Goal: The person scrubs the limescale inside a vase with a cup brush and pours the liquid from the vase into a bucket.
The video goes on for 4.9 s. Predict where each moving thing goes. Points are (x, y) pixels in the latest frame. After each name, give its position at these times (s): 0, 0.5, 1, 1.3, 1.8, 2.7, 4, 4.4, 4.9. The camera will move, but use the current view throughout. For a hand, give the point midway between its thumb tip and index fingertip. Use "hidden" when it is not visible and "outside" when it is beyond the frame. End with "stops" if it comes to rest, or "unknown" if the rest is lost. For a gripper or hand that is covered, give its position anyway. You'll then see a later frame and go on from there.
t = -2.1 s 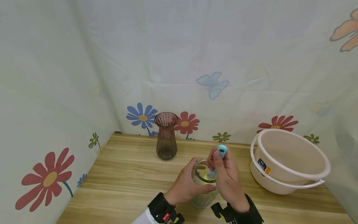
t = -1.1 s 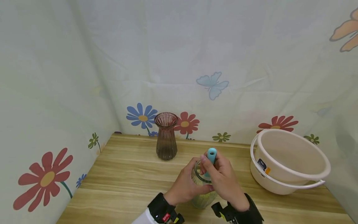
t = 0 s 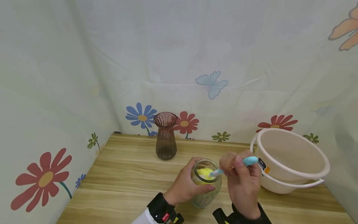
blue-handled cup brush with yellow sponge head: (222, 170) (227, 172) (218, 171) (213, 171) (209, 173) (212, 172) (224, 170) (214, 170) (209, 173)
right hand: (238, 161) (243, 167) (229, 160) (220, 158) (213, 158) (220, 156) (240, 160) (224, 157) (218, 157)

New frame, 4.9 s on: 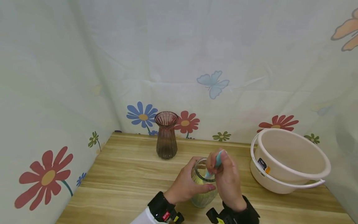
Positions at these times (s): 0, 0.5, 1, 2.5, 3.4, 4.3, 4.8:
blue-handled cup brush with yellow sponge head: (209, 173) (209, 174) (211, 173) (224, 169) (209, 174) (212, 175) (222, 171)
right hand: (219, 157) (216, 157) (220, 155) (246, 158) (209, 159) (220, 157) (244, 159)

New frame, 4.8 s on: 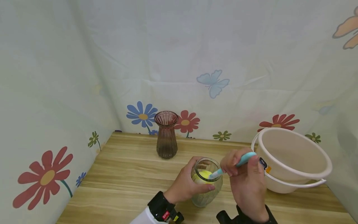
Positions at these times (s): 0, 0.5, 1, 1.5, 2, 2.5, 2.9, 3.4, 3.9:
blue-handled cup brush with yellow sponge head: (222, 170) (225, 171) (214, 173) (209, 174) stops
right hand: (244, 158) (247, 158) (223, 155) (207, 157) stops

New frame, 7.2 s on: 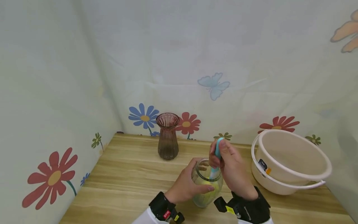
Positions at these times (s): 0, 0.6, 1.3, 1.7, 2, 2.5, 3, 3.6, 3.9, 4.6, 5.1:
blue-handled cup brush with yellow sponge head: (214, 169) (213, 172) (212, 172) (214, 170) (217, 168) (228, 167) (219, 166) (210, 169) (209, 170) (210, 170) (214, 168)
right hand: (218, 146) (214, 150) (214, 152) (222, 151) (230, 154) (245, 163) (231, 153) (211, 152) (208, 154) (209, 153) (222, 151)

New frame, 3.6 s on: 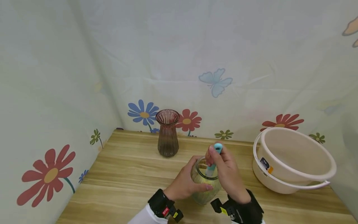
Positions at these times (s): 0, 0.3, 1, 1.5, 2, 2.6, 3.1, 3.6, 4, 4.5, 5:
blue-handled cup brush with yellow sponge head: (211, 169) (210, 169) (211, 169) (214, 167) (227, 164) (230, 165) (225, 165) (215, 167) (210, 168) (208, 171) (212, 169)
right hand: (212, 151) (209, 152) (210, 151) (223, 150) (245, 149) (249, 151) (243, 150) (226, 152) (217, 153) (213, 154) (223, 152)

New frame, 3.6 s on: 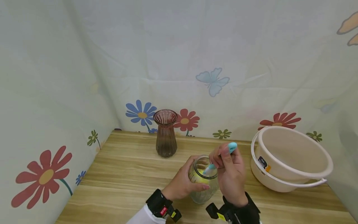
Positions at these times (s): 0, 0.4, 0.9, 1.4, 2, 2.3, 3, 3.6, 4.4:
blue-handled cup brush with yellow sponge head: (213, 166) (208, 167) (206, 170) (210, 168) (216, 168) (209, 170) (205, 171) (209, 170) (223, 167)
right hand: (224, 150) (215, 151) (211, 153) (221, 150) (230, 149) (212, 151) (203, 154) (212, 152) (240, 163)

